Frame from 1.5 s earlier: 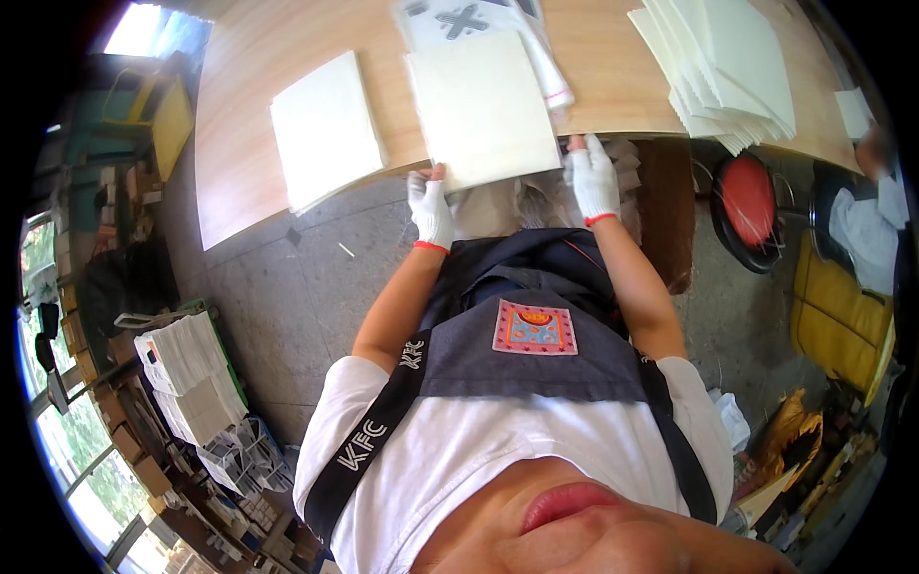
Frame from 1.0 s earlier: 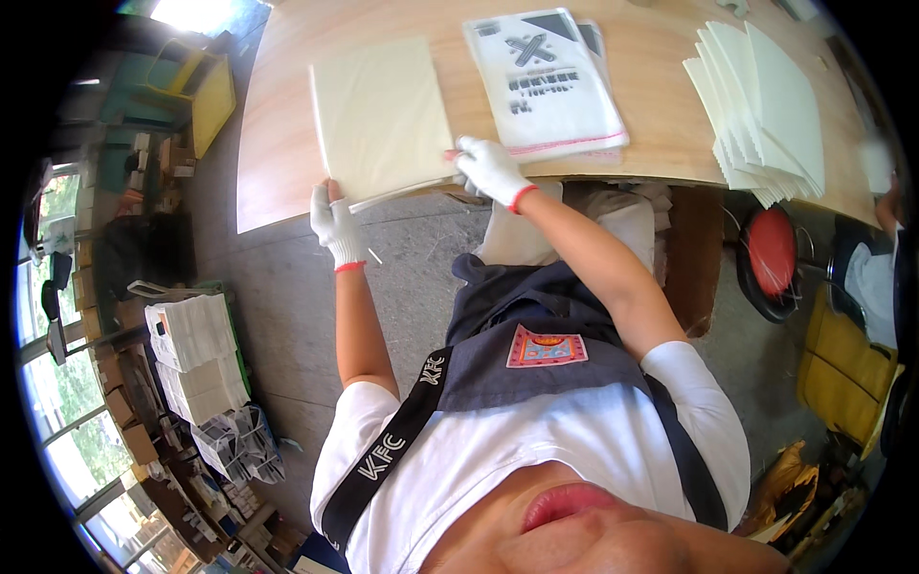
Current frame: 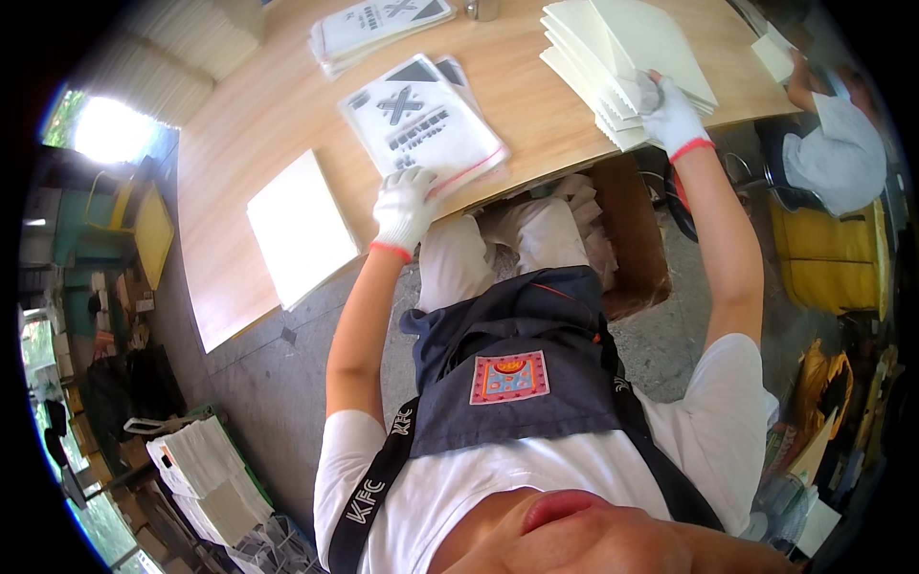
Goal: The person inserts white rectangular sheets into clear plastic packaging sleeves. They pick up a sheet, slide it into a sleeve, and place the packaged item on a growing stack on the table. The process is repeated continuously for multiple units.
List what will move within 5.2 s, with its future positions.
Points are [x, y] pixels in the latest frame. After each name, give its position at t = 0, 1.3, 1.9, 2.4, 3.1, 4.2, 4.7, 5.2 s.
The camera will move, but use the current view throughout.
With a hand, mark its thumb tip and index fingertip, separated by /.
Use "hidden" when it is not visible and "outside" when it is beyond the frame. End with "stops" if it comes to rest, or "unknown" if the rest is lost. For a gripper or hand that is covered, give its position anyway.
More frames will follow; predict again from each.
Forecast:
white rectangular sheet: [653, 50] [505, 204] [502, 207] [435, 154] [432, 162] [398, 190] [303, 223] [300, 227]
clear printed plastic sleeve: [421, 126] [413, 116] [409, 126] [429, 151] [432, 167] [397, 191] [302, 223] [300, 227]
left hand: [427, 195]/[428, 176] [397, 188]/[404, 182] [448, 196]/[443, 180] [482, 238]/[487, 231] [436, 258]/[440, 263] [368, 249]/[369, 244] [290, 293]/[276, 283] [352, 229]/[352, 214]
right hand: [655, 78]/[645, 74] [567, 233]/[558, 219] [565, 241]/[553, 232] [500, 206]/[485, 197] [586, 176]/[586, 178] [479, 214]/[474, 210] [374, 231]/[382, 243] [660, 83]/[642, 81]

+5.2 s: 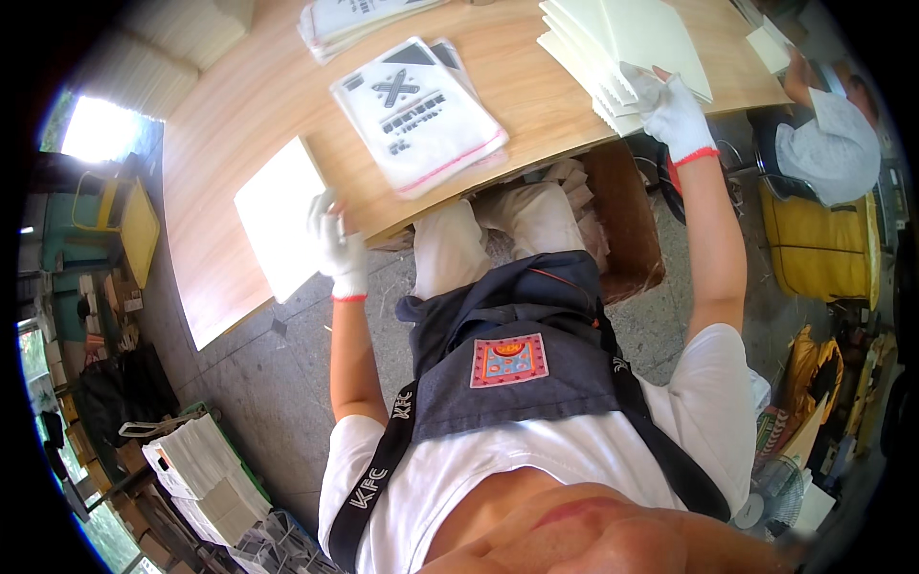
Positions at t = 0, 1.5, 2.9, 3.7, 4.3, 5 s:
white rectangular sheet: [649, 40] [655, 30] [499, 191] [488, 192] [429, 137] [433, 145]
clear printed plastic sleeve: [418, 116] [425, 113] [407, 105] [411, 114] [430, 140] [435, 150]
left hand: [345, 217]/[345, 200] [395, 172]/[403, 155] [386, 168]/[397, 158] [483, 196]/[490, 179] [443, 223]/[445, 219] [416, 246]/[414, 244]
right hand: [660, 70]/[641, 67] [706, 75]/[708, 90] [580, 203]/[568, 191] [568, 213]/[558, 208] [490, 206]/[474, 202] [613, 197]/[619, 199]

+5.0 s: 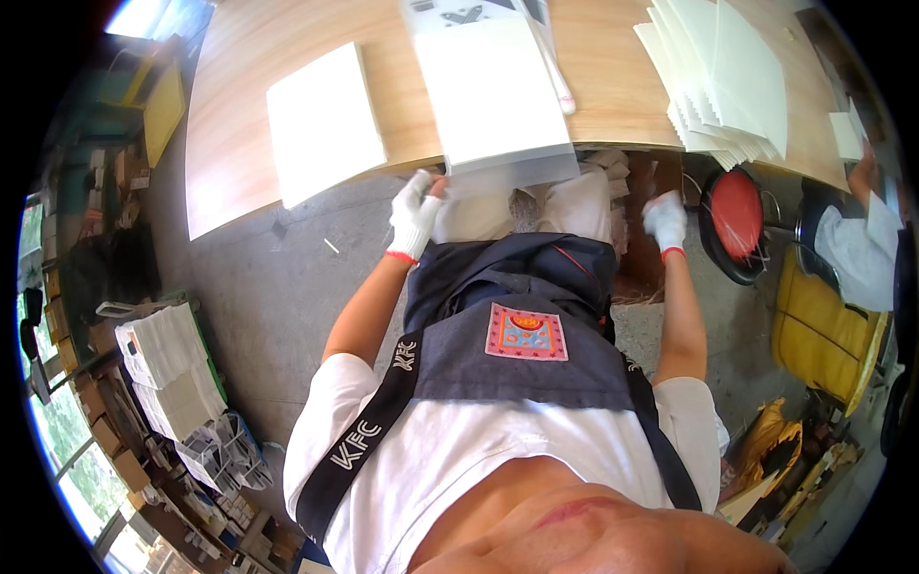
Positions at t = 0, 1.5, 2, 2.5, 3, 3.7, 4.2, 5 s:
white rectangular sheet: [492, 89] [325, 114] stops
white rectangular sheet: [750, 72] [750, 72] [745, 79] [754, 70] [551, 191] [548, 153] [548, 162] [503, 83]
clear printed plastic sleeve: [494, 95] [325, 114] stops
clear printed plastic sleeve: hidden [487, 56] [487, 56] [483, 55] [480, 50] [477, 42] [471, 47] [503, 88]
left hand: [443, 186]/[441, 183] [293, 195]/[282, 175] [350, 142]/[348, 127] [459, 118]/[469, 99] [438, 108]/[449, 93] [443, 109]/[460, 95] [508, 132]/[509, 122] [469, 172]/[474, 176]
right hand: [653, 203]/[658, 207] [402, 135]/[405, 144] [774, 149]/[760, 140] [783, 109]/[776, 102] [641, 194]/[620, 181] [615, 196]/[610, 183] [622, 215]/[611, 194] [495, 180]/[501, 174]

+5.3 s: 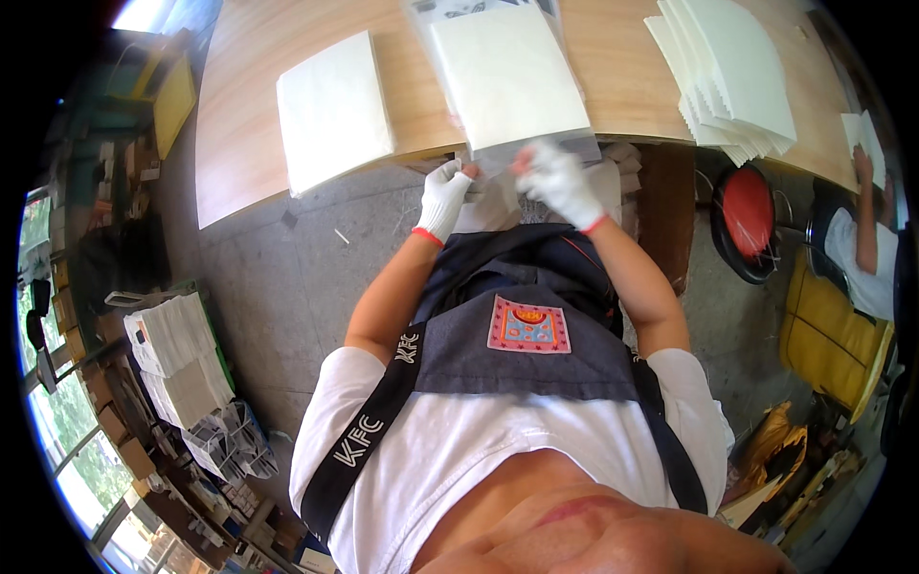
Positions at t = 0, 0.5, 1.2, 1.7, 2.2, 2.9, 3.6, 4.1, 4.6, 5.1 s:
white rectangular sheet: [510, 76] [502, 80] [471, 101] [332, 108] stops
white rectangular sheet: [741, 66] [741, 66] [741, 66] [741, 66] [748, 71] [672, 115] [557, 143] [555, 147] [523, 120] [497, 74]
clear printed plastic sleeve: [511, 82] [502, 86] [471, 102] [332, 108] stops
clear printed plastic sleeve: hidden hidden [485, 33] [485, 33] [485, 33] [498, 38] [485, 31] [480, 38] [487, 65] [495, 78]
left hand: [471, 168]/[475, 174] [469, 166]/[467, 167] [421, 157]/[426, 162] [294, 193]/[284, 175] [345, 150]/[342, 132] [457, 102]/[477, 86] [438, 92]/[462, 76] [476, 120]/[452, 94] [527, 176]/[525, 162] [471, 164]/[477, 167]
right hand: [525, 171]/[526, 168] [597, 167]/[590, 143] [548, 149]/[543, 150] [395, 144]/[405, 148] [755, 135]/[741, 128] [728, 185]/[722, 165] [616, 191]/[609, 176] [611, 202]/[602, 186] [563, 178]/[555, 171] [506, 169]/[503, 161]

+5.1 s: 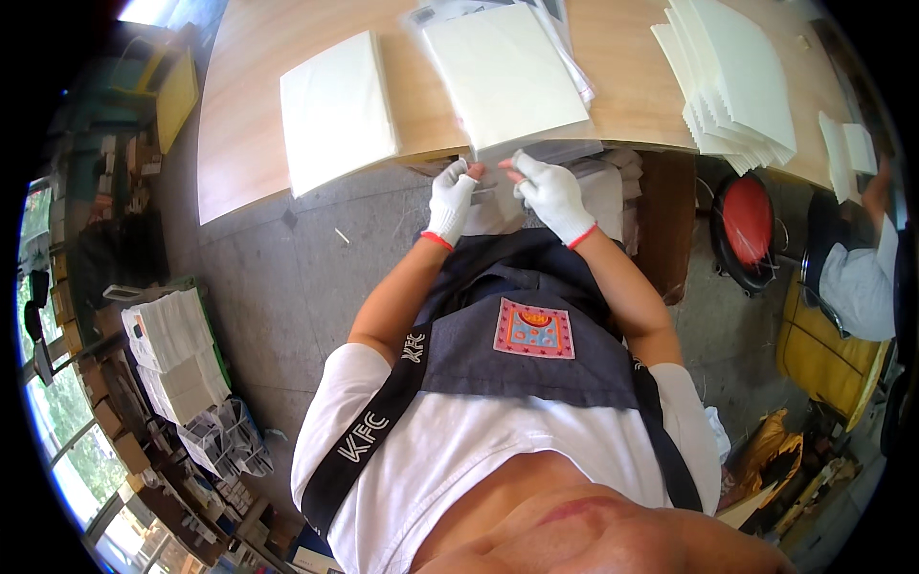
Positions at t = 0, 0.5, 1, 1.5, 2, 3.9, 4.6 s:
white rectangular sheet: [505, 77] [499, 88] [496, 86] [487, 104] [335, 106] stops
white rectangular sheet: [747, 70] [747, 70] [747, 70] [747, 70] [747, 70] [559, 138] [525, 99]
clear printed plastic sleeve: [505, 82] [499, 94] [500, 88] [486, 104] [333, 106] stops
clear printed plastic sleeve: hidden hidden hidden [477, 23] [477, 23] [485, 40] [510, 73]
left hand: [476, 166]/[482, 169] [460, 182]/[458, 187] [468, 167]/[462, 174] [440, 158]/[441, 157] [301, 185]/[295, 170] [456, 100]/[466, 86] [524, 173]/[524, 165]
right hand: [511, 173]/[508, 165] [681, 175]/[684, 174] [566, 160]/[569, 140] [569, 149]/[562, 159] [398, 137]/[410, 146] [600, 196]/[591, 176] [565, 163]/[554, 153]

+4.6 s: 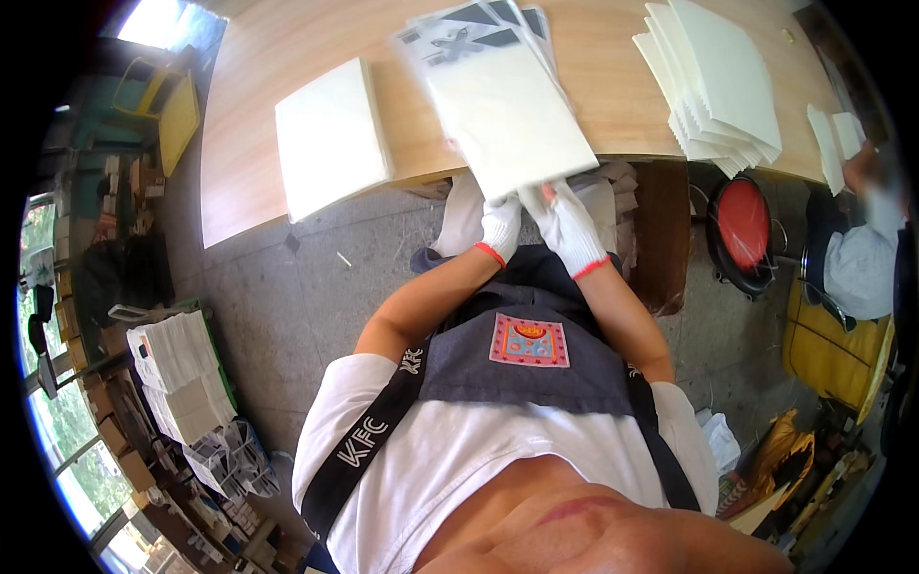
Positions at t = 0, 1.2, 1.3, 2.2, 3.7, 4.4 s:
white rectangular sheet: [511, 119] [484, 109] [483, 107] [318, 127] [325, 141] [325, 141]
white rectangular sheet: [731, 73] [731, 73] [731, 73] [731, 73] [733, 106] [558, 154]
clear printed plastic sleeve: [495, 95] [486, 115] [482, 110] [318, 127] [325, 141] [325, 141]
clear printed plastic sleeve: hidden hidden hidden [434, 73] [480, 69] [470, 62]
left hand: [515, 192]/[516, 184] [448, 200]/[455, 191] [452, 197]/[454, 193] [286, 209]/[282, 195] [493, 125]/[498, 104] [449, 120]/[461, 109]
right hand: [554, 180]/[543, 170] [598, 190]/[596, 173] [568, 176]/[565, 165] [394, 159]/[401, 165] [745, 169]/[740, 165] [619, 199]/[612, 184]

